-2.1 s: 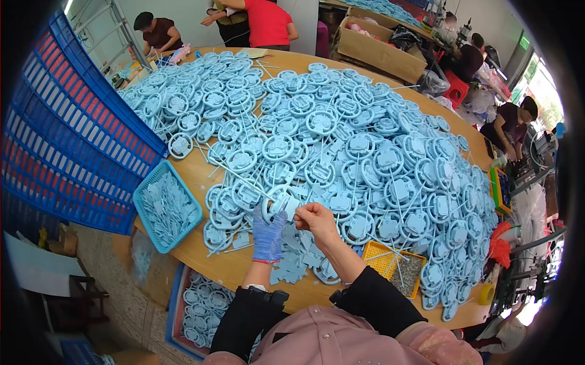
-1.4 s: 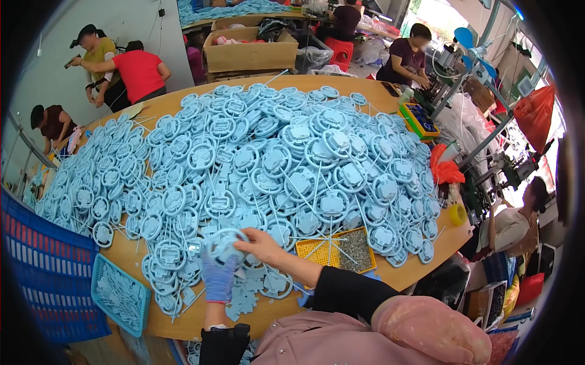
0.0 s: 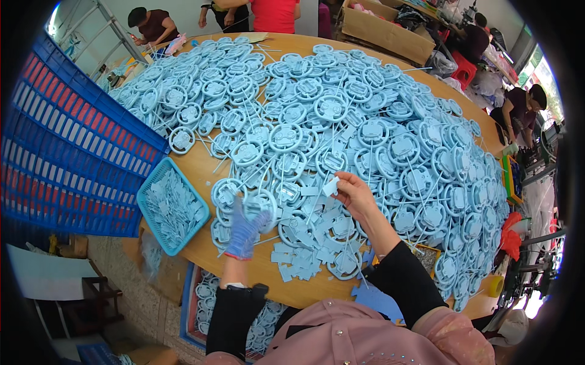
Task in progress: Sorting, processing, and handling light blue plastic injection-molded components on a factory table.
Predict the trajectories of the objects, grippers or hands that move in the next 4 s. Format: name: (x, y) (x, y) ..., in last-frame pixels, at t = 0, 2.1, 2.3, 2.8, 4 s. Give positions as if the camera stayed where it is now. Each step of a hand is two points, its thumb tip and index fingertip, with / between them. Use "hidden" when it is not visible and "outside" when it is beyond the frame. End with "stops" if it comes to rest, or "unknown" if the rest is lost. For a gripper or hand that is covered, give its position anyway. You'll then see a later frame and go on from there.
light blue plastic wheel with stem: (229, 194) (240, 192) (232, 199) (259, 235) (294, 199)
left hand: (268, 212)/(245, 194) (245, 192)/(226, 171) (240, 196)/(226, 177) (256, 240)/(254, 225) (299, 210)/(286, 194)
right hand: (340, 181)/(337, 174) (406, 190)/(403, 183) (342, 200)/(342, 190) (314, 197)/(318, 187) (311, 200)/(312, 194)

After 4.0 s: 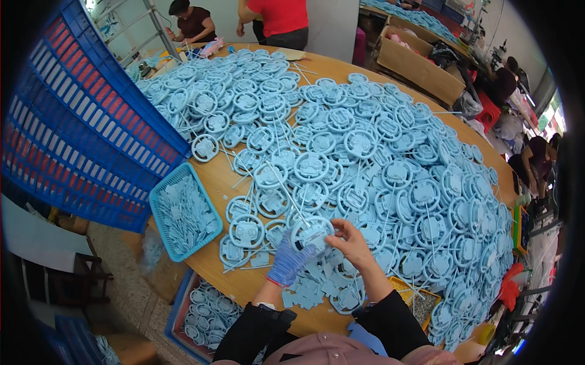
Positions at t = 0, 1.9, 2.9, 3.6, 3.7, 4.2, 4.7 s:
light blue plastic wheel with stem: hidden (276, 250) (326, 238) (331, 248) (331, 249) (331, 249) (340, 254)
left hand: (315, 245)/(304, 227) (256, 248)/(270, 240) (327, 249)/(320, 235) (337, 258)/(332, 242) (335, 256)/(330, 241) (333, 255)/(330, 245) (341, 264)/(345, 254)
right hand: (328, 238)/(330, 231) (336, 243)/(337, 236) (335, 255)/(336, 249) (341, 252)/(345, 237) (342, 252)/(345, 238) (342, 253)/(347, 242) (350, 266)/(355, 248)

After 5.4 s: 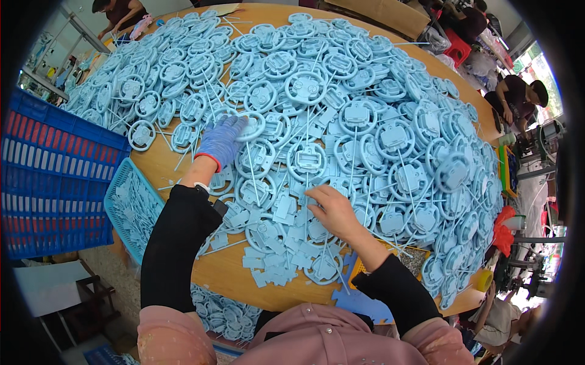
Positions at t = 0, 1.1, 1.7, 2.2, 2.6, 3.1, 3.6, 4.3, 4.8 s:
light blue plastic wheel with stem: (247, 126) (276, 201) (324, 219) (350, 254) (351, 257) (348, 232) (386, 110) hidden hidden
light blue plastic wheel with stem: hidden hidden hidden hidden hidden hidden hidden (255, 157) (301, 174)
small light blue cover plate: hidden (285, 201) (320, 221) (344, 255) (347, 258) (346, 232) (386, 110) hidden hidden
left hand: (234, 141)/(243, 117) (275, 210)/(264, 187) (326, 236)/(304, 196) (350, 273)/(342, 238) (353, 272)/(341, 234) (348, 243)/(336, 210) (388, 130)/(361, 103) (269, 162)/(241, 140) (282, 189)/(282, 160)
right hand: (312, 207)/(310, 192) (292, 203)/(301, 195) (331, 223)/(335, 217) (350, 263)/(350, 247) (351, 266)/(350, 252) (352, 240)/(351, 230) (372, 286)/(382, 255) (471, 213)/(490, 188) (326, 189)/(335, 164)

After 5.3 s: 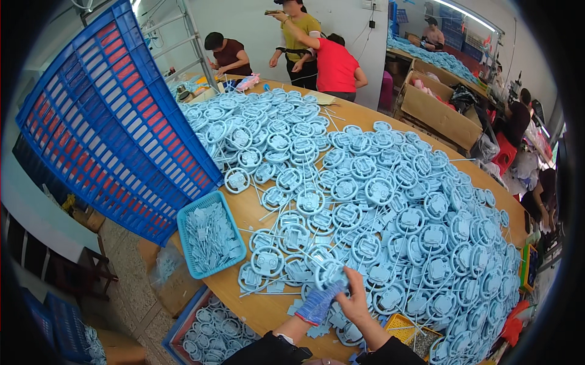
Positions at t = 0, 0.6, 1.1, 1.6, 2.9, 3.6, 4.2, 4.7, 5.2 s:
light blue plastic wheel with stem: (331, 276) (301, 266) (330, 265) (342, 277) hidden hidden hidden hidden hidden
light blue plastic wheel with stem: hidden hidden hidden hidden (287, 224) (329, 275) (348, 267) (352, 274) hidden
small light blue cover plate: hidden (343, 265) (342, 271) (344, 281) hidden hidden hidden hidden hidden
small light blue cover plate: hidden hidden hidden hidden hidden (359, 261) (350, 276) (351, 277) hidden
left hand: (340, 284)/(337, 272) (302, 271)/(302, 262) (336, 277)/(333, 268) (346, 285)/(342, 273) (288, 220)/(288, 209) (320, 279)/(325, 265) (344, 274)/(340, 260) (351, 276)/(346, 264) (304, 279)/(288, 266)
right hand: (338, 289)/(348, 268) (349, 265)/(352, 261) (342, 276)/(340, 279) (351, 282)/(350, 275) (358, 278)/(362, 269) (358, 273)/(358, 267) (357, 274)/(359, 269) (362, 275)/(362, 276) (365, 275)/(371, 263)

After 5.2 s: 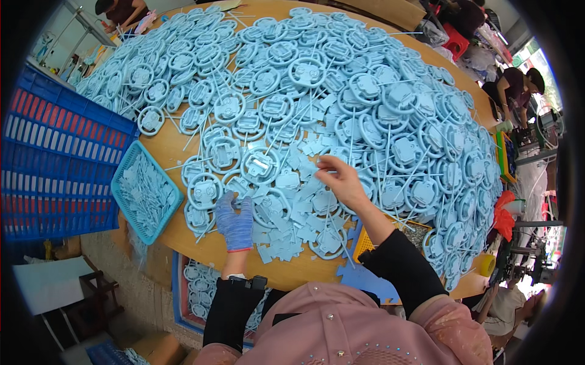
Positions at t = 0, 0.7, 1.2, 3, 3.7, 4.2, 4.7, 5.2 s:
light blue plastic wheel with stem: hidden (263, 134) (261, 137) (284, 182) (405, 117) (380, 117) stops
light blue plastic wheel with stem: hidden (265, 179) (265, 179) (265, 179) (265, 179) (261, 207) (271, 230) (268, 187)
small light blue cover plate: hidden (306, 152) (301, 168) (287, 183) (406, 118) (380, 117) stops
small light blue cover plate: hidden hidden hidden hidden hidden hidden (292, 177) (286, 188)
left hand: (251, 201)/(230, 192) (260, 178)/(238, 158) (264, 134)/(245, 118) (286, 187)/(274, 170) (267, 198)/(249, 196) (243, 201)/(260, 194) (267, 234)/(271, 215) (268, 194)/(267, 180)
right hand: (316, 176)/(319, 160) (312, 156)/(312, 149) (310, 165)/(311, 161) (299, 183)/(306, 173) (355, 157)/(358, 145) (279, 223)/(269, 213) (290, 190)/(292, 176) (292, 194)/(291, 196)

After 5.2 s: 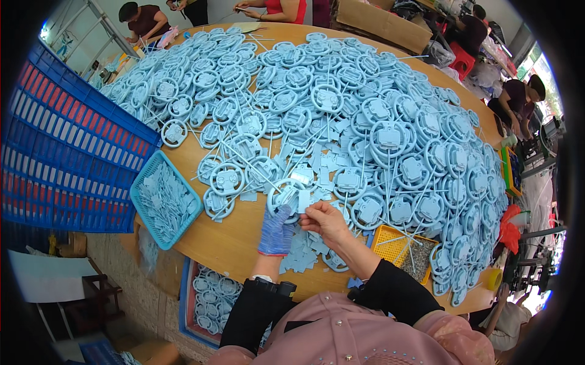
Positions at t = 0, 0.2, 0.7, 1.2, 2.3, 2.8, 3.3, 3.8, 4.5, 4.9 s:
light blue plastic wheel with stem: (287, 199) (290, 200) (296, 202) (307, 203) (413, 160) (357, 145) hidden hidden hidden hidden
light blue plastic wheel with stem: (227, 179) (227, 179) (227, 179) (227, 179) (227, 179) (236, 175) (248, 195) (280, 187) (356, 173) hidden
small light blue cover plate: (303, 201) (300, 201) (298, 205) (308, 205) (413, 160) (357, 145) hidden hidden hidden hidden
small light blue cover plate: hidden hidden hidden hidden hidden (307, 175) (298, 179) (292, 192) (358, 173) hidden
left hand: (287, 205)/(286, 193) (292, 206)/(287, 195) (299, 212)/(294, 194) (313, 208)/(304, 194) (296, 189)/(279, 175) (256, 186)/(241, 165) (232, 195)/(242, 184) (284, 200)/(274, 184) (287, 203)/(266, 188) (237, 204)/(215, 179)
right hand: (309, 206)/(308, 209) (303, 207)/(302, 213) (306, 204)/(307, 197) (319, 205)/(319, 201) (421, 173)/(412, 165) (308, 183)/(307, 169) (302, 181)/(302, 174) (301, 192)/(300, 196) (366, 176)/(368, 173) (320, 212)/(318, 201)

